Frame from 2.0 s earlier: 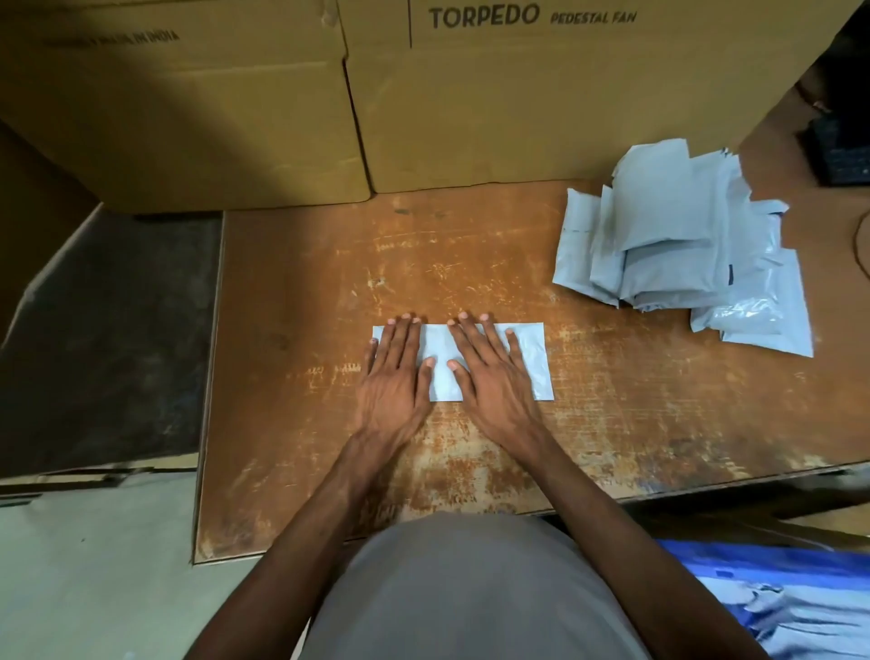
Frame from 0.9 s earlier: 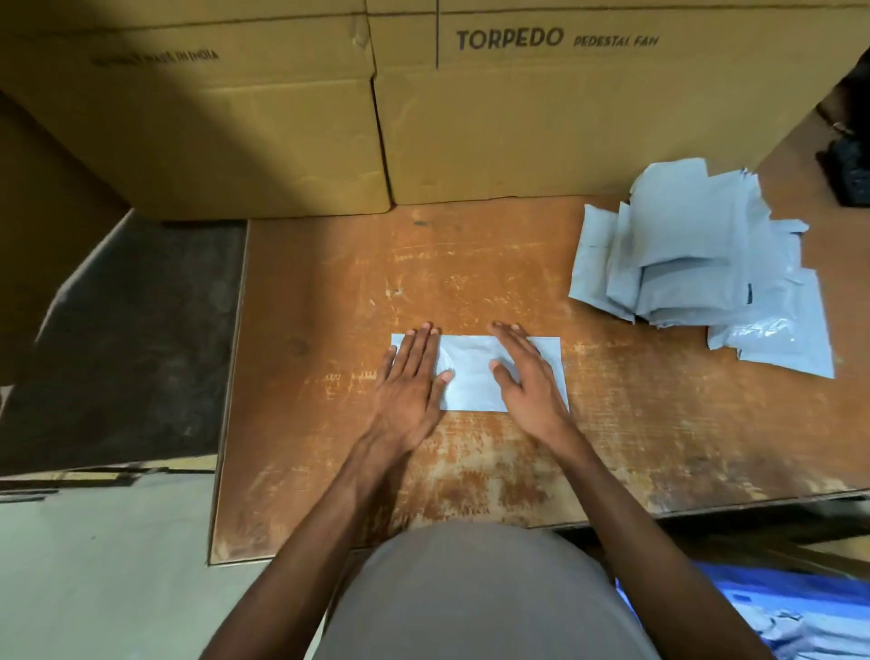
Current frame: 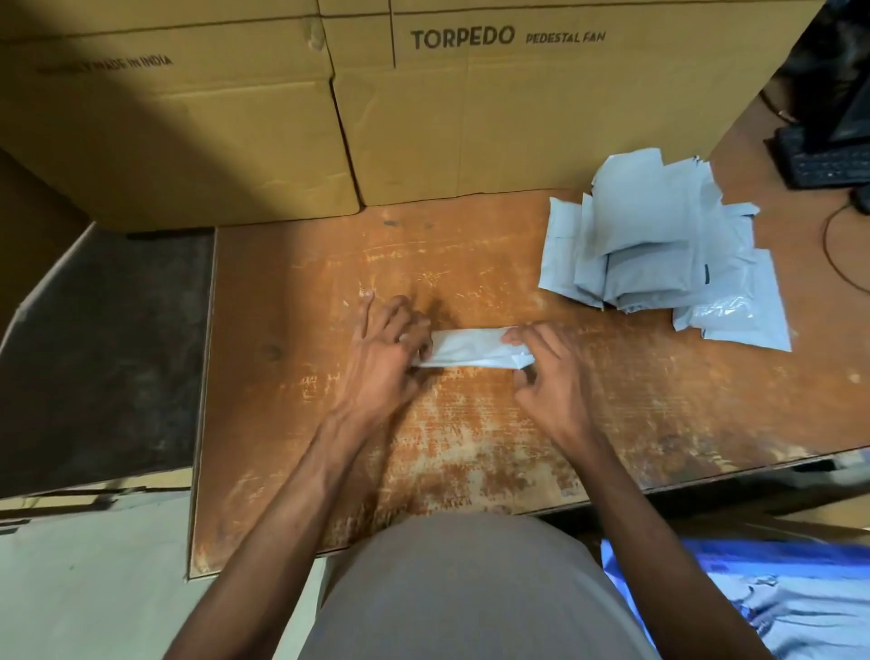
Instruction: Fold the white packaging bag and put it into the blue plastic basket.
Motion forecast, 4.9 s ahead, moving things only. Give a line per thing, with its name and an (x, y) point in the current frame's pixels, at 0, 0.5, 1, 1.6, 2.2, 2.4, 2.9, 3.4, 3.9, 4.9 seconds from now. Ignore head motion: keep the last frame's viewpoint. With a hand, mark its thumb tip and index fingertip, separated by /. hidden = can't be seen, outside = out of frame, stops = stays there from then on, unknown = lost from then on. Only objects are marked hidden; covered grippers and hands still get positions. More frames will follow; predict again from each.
white packaging bag: (465, 348) (457, 364) (456, 364) (456, 363) (455, 365) (454, 367) (455, 366) (455, 366) (457, 369) (464, 371)
left hand: (428, 376)/(424, 349) (441, 354)/(435, 324) (449, 358)/(438, 319) (449, 357)/(438, 317) (425, 360)/(419, 323) (421, 375)/(413, 336) (422, 374)/(412, 334) (421, 380)/(412, 337) (423, 391)/(411, 336) (393, 384)/(382, 342)
right hand: (528, 380)/(509, 341) (497, 353)/(495, 329) (478, 359)/(481, 320) (477, 357)/(477, 322) (455, 366)/(456, 326) (451, 372)/(452, 331) (452, 370)/(452, 330) (477, 376)/(483, 334) (496, 391)/(506, 342) (450, 412)/(452, 373)

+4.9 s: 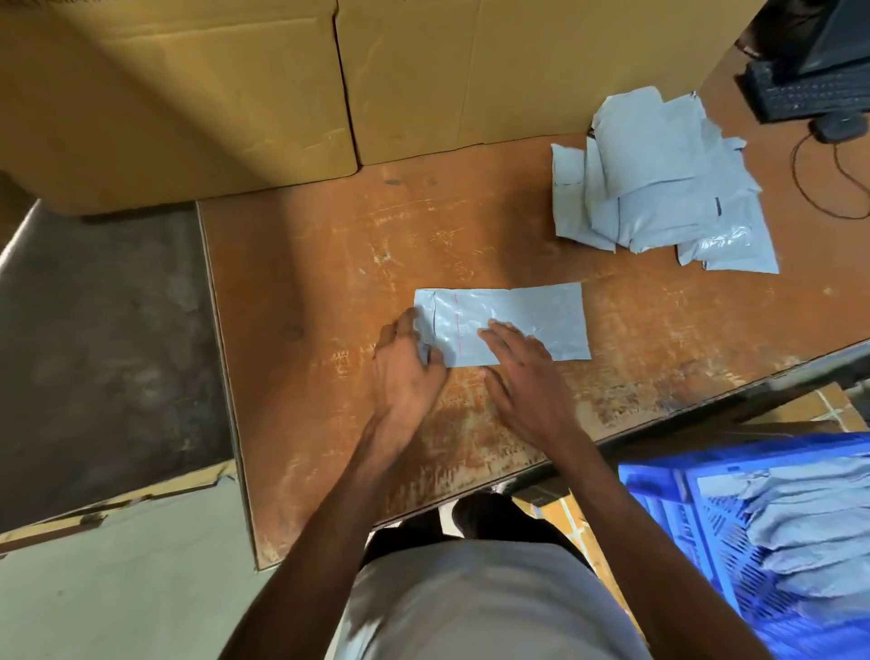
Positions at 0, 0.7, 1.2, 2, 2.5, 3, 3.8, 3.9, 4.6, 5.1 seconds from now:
white packaging bag: (500, 325) (590, 381) (784, 455) outside (759, 516) (731, 503) (696, 506) (692, 504) (689, 501) (674, 497)
left hand: (433, 347)/(413, 307) (530, 368)/(531, 346) (763, 452)/(783, 448) (841, 626)/(847, 596) (725, 546)/(730, 516) (726, 510)/(720, 499) (752, 507)/(781, 513) (751, 507)/(778, 501) (731, 512)/(753, 520) (711, 505)/(722, 489)
right hand: (489, 367)/(486, 329) (577, 441)/(580, 389) (835, 524)/(827, 508) outside (783, 519)/(785, 529) (759, 515)/(739, 504) (683, 521)/(688, 522) (681, 511)/(686, 513) (667, 506)/(680, 508) (664, 501)/(672, 504)

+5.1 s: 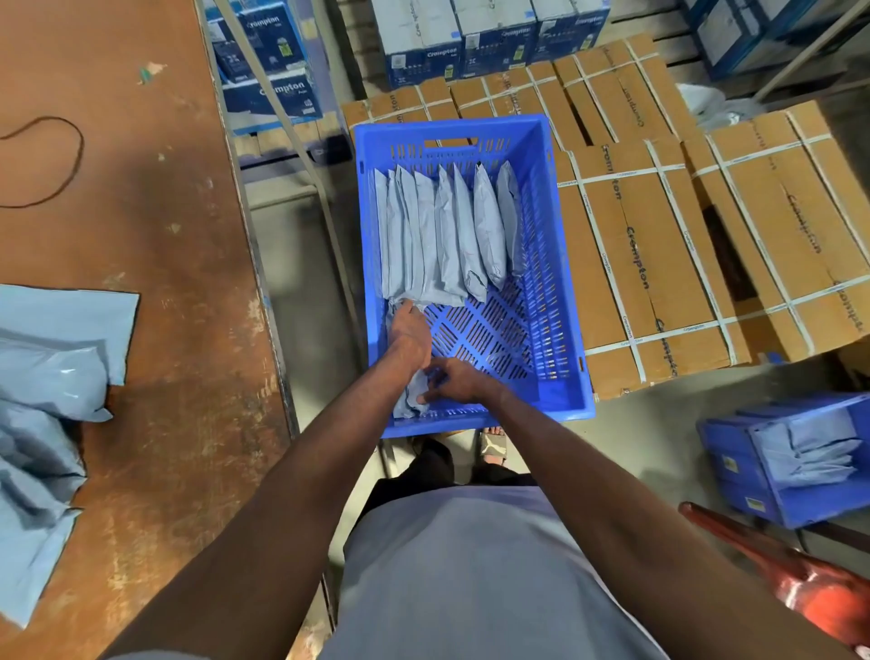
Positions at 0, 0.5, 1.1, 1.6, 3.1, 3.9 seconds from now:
white packaging bag: (419, 377) (418, 377) (415, 340) stops
white packaging bag: outside outside outside outside outside (27, 655)
left hand: (425, 354)/(414, 327) (433, 353)/(433, 335) (431, 377)/(408, 337) (319, 523)/(255, 496) outside outside
right hand: (419, 404)/(426, 379) (420, 412)/(428, 383) (478, 360)/(474, 324) (347, 456)/(315, 415) outside outside

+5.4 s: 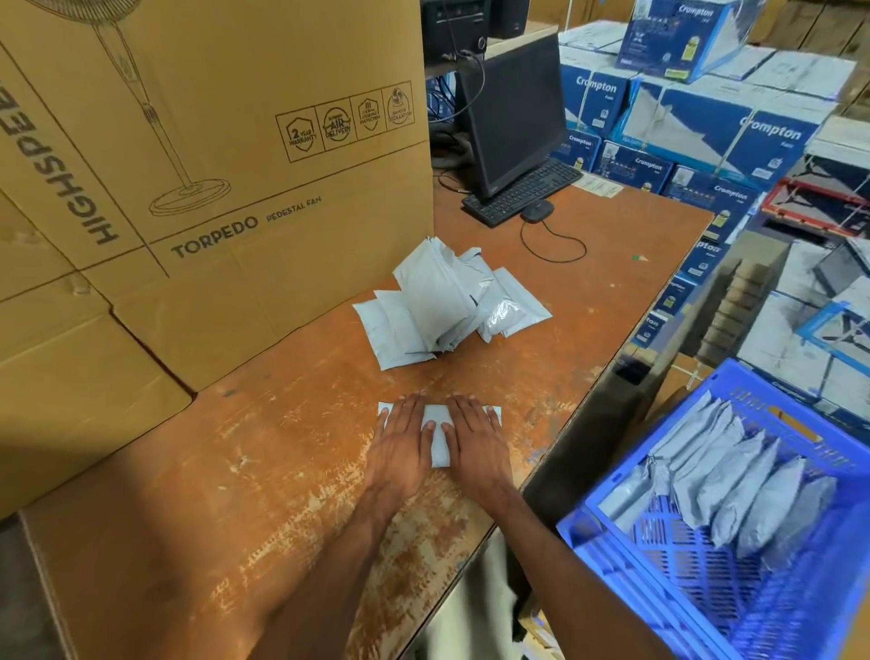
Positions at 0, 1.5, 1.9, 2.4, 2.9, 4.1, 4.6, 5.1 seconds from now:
white packaging bag: (439, 433) (434, 436) (437, 436) (436, 431) (435, 447) (402, 439) stops
left hand: (426, 422)/(418, 396) (445, 419)/(440, 395) (418, 419)/(408, 390) (419, 418)/(408, 389) (419, 430)/(416, 401) (391, 438)/(382, 414) (391, 435)/(382, 411) (384, 442)/(373, 414)
right hand: (450, 422)/(453, 400) (470, 420)/(469, 395) (445, 420)/(447, 394) (445, 418)/(445, 394) (465, 435)/(461, 401) (413, 431)/(411, 409) (413, 430)/(411, 406) (427, 427)/(426, 402)

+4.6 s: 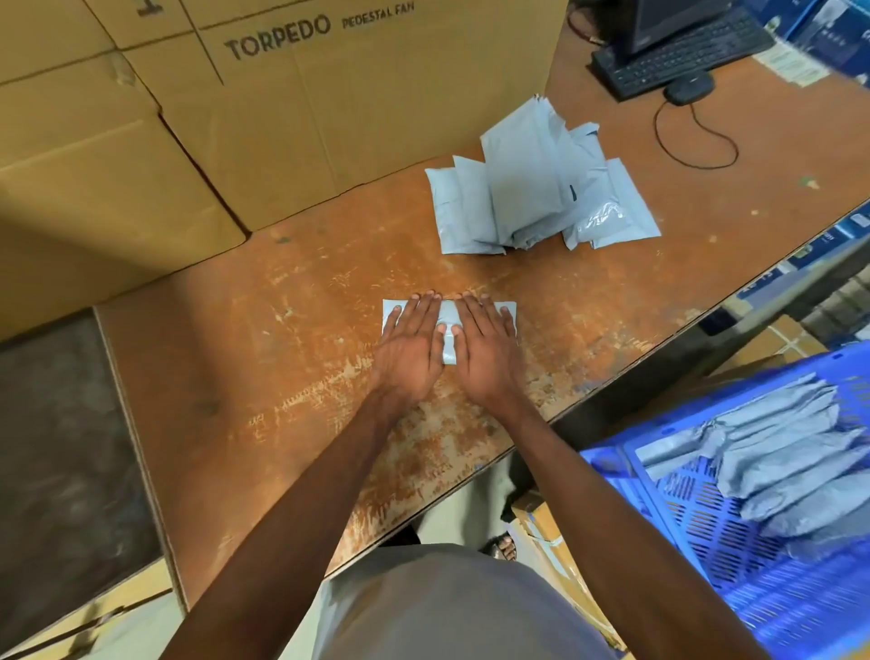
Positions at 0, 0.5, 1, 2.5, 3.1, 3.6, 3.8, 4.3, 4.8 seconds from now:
white packaging bag: (449, 332) (451, 334) (448, 331) (681, 366) (783, 473) (714, 475) (707, 473) (686, 476) (685, 477)
left hand: (437, 325)/(433, 298) (429, 331)/(423, 299) (426, 329)/(422, 295) (643, 378)/(646, 354) (763, 482)/(767, 461) (696, 488)/(684, 476) (696, 484)/(692, 463) (690, 485)/(719, 453) (683, 481)/(712, 450)
right hand: (461, 326)/(464, 301) (478, 328)/(483, 300) (476, 327)/(482, 301) (675, 384)/(764, 380) (779, 497)/(810, 487) (704, 493)/(715, 479) (699, 490)/(706, 478) (685, 502)/(690, 480) (686, 491)/(696, 480)

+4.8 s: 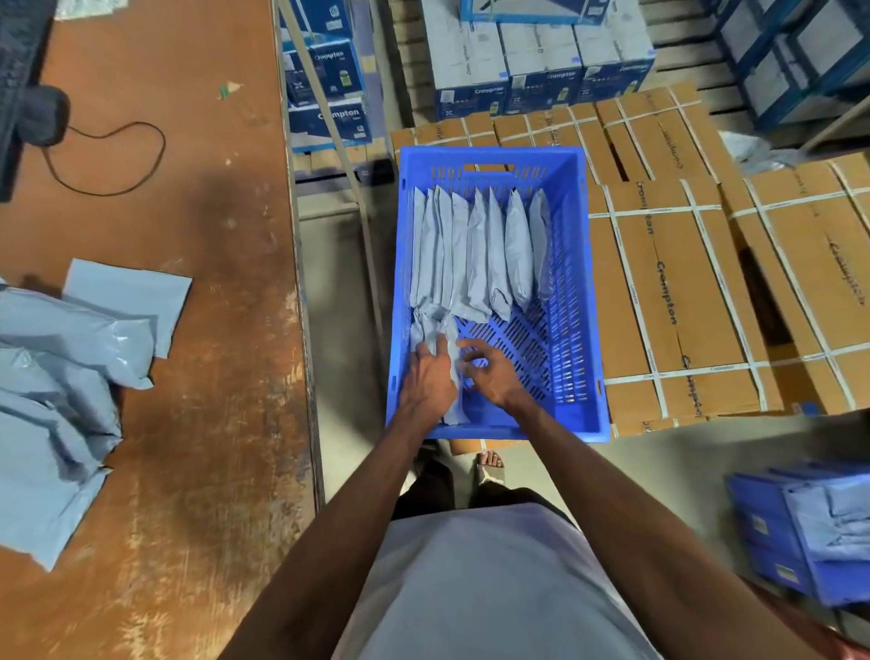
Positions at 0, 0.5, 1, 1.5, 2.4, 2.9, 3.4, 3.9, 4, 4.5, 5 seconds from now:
left hand: (449, 376)/(437, 332) (448, 414)/(423, 374) (329, 632)/(279, 611) outside (41, 556)/(13, 563) outside outside outside outside outside outside
right hand: (463, 367)/(459, 350) (484, 382)/(469, 357) (349, 546)/(320, 524) (167, 613)/(123, 598) (101, 534)/(42, 527) outside outside outside outside outside outside

